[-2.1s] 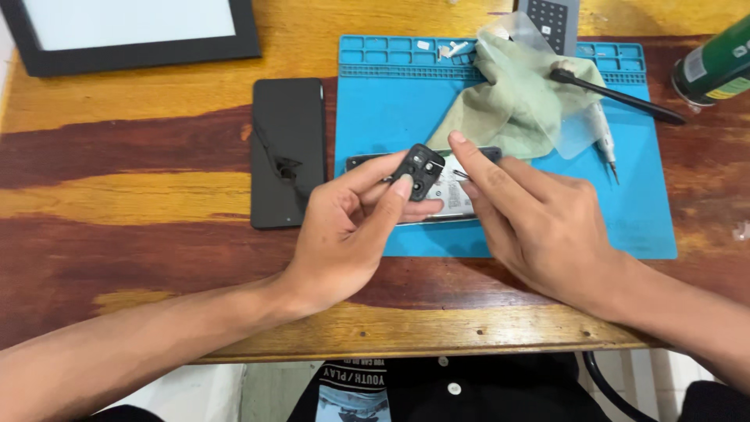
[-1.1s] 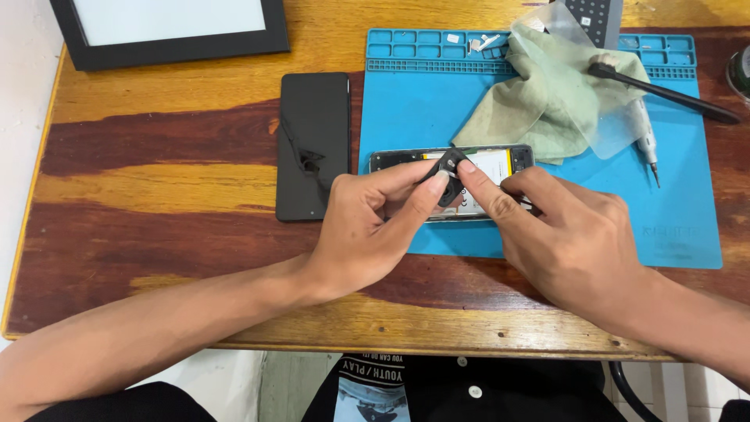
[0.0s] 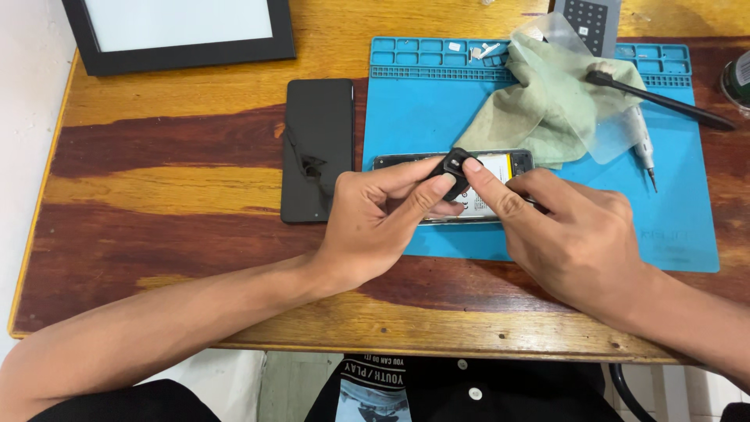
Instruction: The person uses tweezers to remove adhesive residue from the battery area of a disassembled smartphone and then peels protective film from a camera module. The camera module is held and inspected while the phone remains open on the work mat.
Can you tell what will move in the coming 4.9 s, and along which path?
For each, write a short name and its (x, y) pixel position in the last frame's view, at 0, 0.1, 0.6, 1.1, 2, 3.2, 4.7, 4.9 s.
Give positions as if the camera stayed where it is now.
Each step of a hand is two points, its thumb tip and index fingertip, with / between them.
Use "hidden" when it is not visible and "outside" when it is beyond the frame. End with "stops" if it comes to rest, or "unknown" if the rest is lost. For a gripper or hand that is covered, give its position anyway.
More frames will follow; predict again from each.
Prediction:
metal tweezers: (531, 202) (530, 201) (532, 202) (525, 208) (522, 209) hidden (516, 210) (516, 213)
left hand: (443, 182)/(461, 155) (444, 185)/(462, 156) (446, 186)/(461, 163) (445, 183)/(461, 168) (442, 182)/(459, 167) (450, 190)/(465, 164) (446, 184)/(460, 160) (451, 185)/(464, 172)
right hand: (522, 208)/(471, 166) (522, 207)/(473, 170) (520, 206)/(472, 169) (519, 217)/(469, 168) (510, 218)/(467, 168) (513, 211)/(471, 168) (507, 215)/(464, 171) (507, 224)/(469, 176)

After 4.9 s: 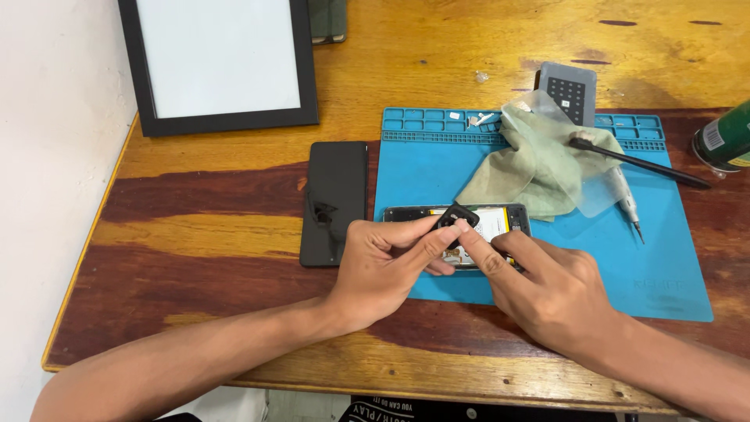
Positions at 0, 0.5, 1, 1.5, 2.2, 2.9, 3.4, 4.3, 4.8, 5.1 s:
black camera module cover: (456, 220) (456, 226) (454, 217) (456, 223) (464, 239) (472, 240) (475, 242) (459, 236) stops
metal tweezers: (510, 259) (507, 261) (515, 252) (510, 251) (490, 263) (478, 277) (482, 280) (481, 241) (478, 240) (476, 237)
left hand: (450, 234)/(462, 223) (452, 234)/(466, 225) (447, 233)/(460, 216) (445, 236)/(458, 218) (458, 259)/(466, 221) (462, 285)/(466, 226) (459, 272)/(471, 223) (447, 243)/(464, 219) (455, 250)/(464, 224) (457, 248)/(466, 212)
right hand: (504, 269)/(465, 226) (506, 267)/(465, 226) (515, 257)/(464, 215) (510, 258)/(464, 219) (494, 252)/(484, 229) (494, 255)/(483, 234) (489, 254)/(493, 235) (487, 246)/(474, 211) stops

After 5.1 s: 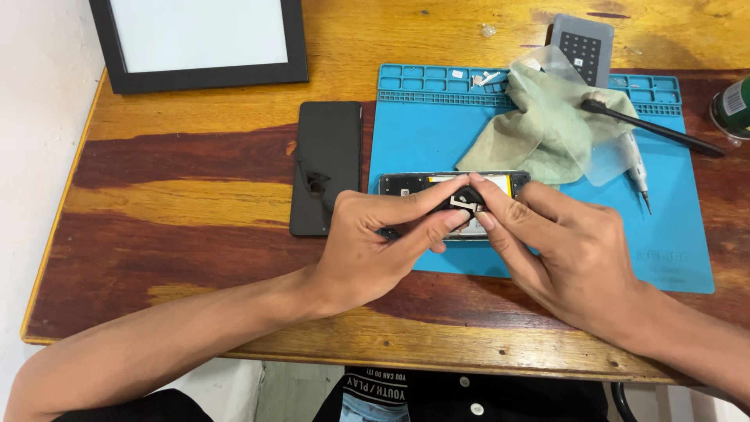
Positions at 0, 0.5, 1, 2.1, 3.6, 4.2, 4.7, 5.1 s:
black camera module cover: (464, 204) (452, 204) (463, 200) (458, 201) (442, 196) (441, 200) (434, 199) (438, 206)
left hand: (457, 220)/(468, 180) (446, 212)/(459, 182) (450, 219)/(462, 181) (448, 208)/(460, 182) (446, 208)/(458, 179) (445, 213)/(458, 182) (446, 215)/(461, 197) (453, 222)/(465, 196)
right hand: (486, 218)/(476, 174) (486, 216)/(475, 175) (484, 221)/(474, 169) (480, 219)/(470, 171) (490, 222)/(489, 202) (506, 229)/(487, 201) (504, 223)/(495, 199) (501, 232)/(491, 204)

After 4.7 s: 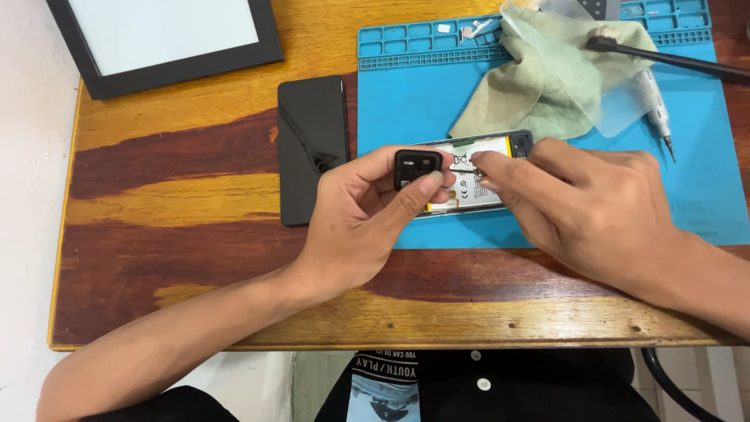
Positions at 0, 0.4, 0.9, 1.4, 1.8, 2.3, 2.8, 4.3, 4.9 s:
black camera module cover: (417, 169) (423, 175) (419, 180) (417, 178) (415, 176) (426, 173) (427, 194) (430, 177) (428, 180)
metal tweezers: (473, 172) (470, 183) (465, 191) (464, 191) (461, 191) (469, 172) (479, 177) (482, 182) (476, 188)
left hand: (430, 185)/(448, 162) (438, 192)/(454, 161) (441, 192)/(451, 171) (435, 196)/(441, 177) (436, 188)/(444, 170) (443, 194)/(452, 156) (446, 216)/(461, 201) (434, 198)/(451, 193) (440, 204)/(456, 196)
right hand: (500, 185)/(486, 161) (498, 196)/(481, 167) (492, 206)/(472, 172) (492, 206)/(462, 171) (497, 200)/(467, 165) (493, 189)/(481, 161) (474, 189)/(470, 161) (495, 195)/(492, 176) (494, 201)/(488, 181)

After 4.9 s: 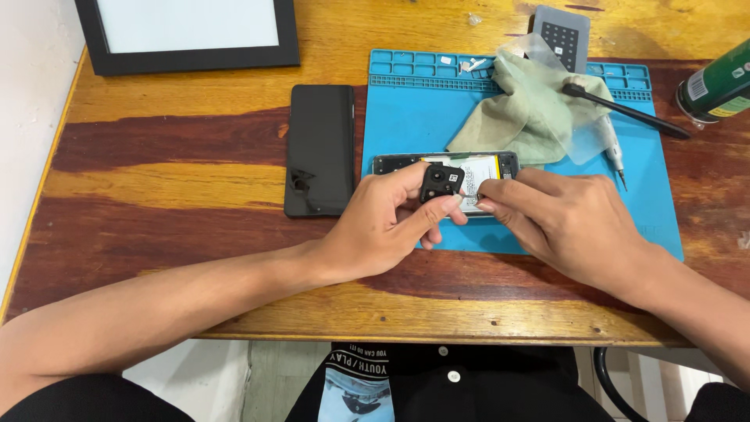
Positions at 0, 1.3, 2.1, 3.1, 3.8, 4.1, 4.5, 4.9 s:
left hand: (454, 203)/(463, 200) (451, 199)/(461, 189) (450, 207)/(462, 192) (449, 202)/(463, 189) (452, 208)/(458, 198) (450, 207)/(456, 198) (450, 206)/(455, 198) (449, 203)/(459, 185)
right hand: (490, 209)/(486, 192) (476, 210)/(495, 205) (473, 207)/(487, 204) (470, 203)/(468, 174) (470, 212)/(481, 208) (470, 217)/(482, 214) stops

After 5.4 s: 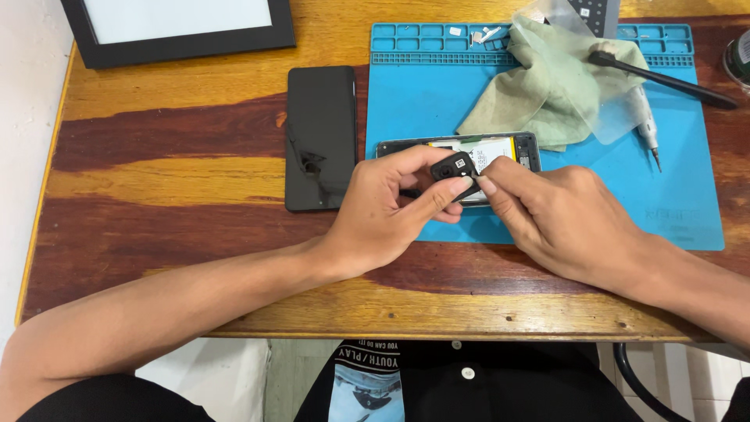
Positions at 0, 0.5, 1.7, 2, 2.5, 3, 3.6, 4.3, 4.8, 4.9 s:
black camera module cover: (455, 171) (455, 175) (454, 176) (453, 174) (454, 178) (452, 175) (453, 178) (455, 182) (455, 188) (455, 190)
metal tweezers: (478, 175) (477, 177) (476, 183) (477, 185) (481, 181) (493, 181) (500, 180) hidden hidden hidden
left hand: (461, 187)/(472, 164) (462, 188)/(474, 172) (461, 188)/(473, 172) (461, 186)/(473, 171) (462, 185)/(466, 169) (455, 180)/(470, 154) (457, 182)/(476, 169) (459, 189)/(477, 178) (459, 193)/(475, 183) (459, 196)/(475, 186)

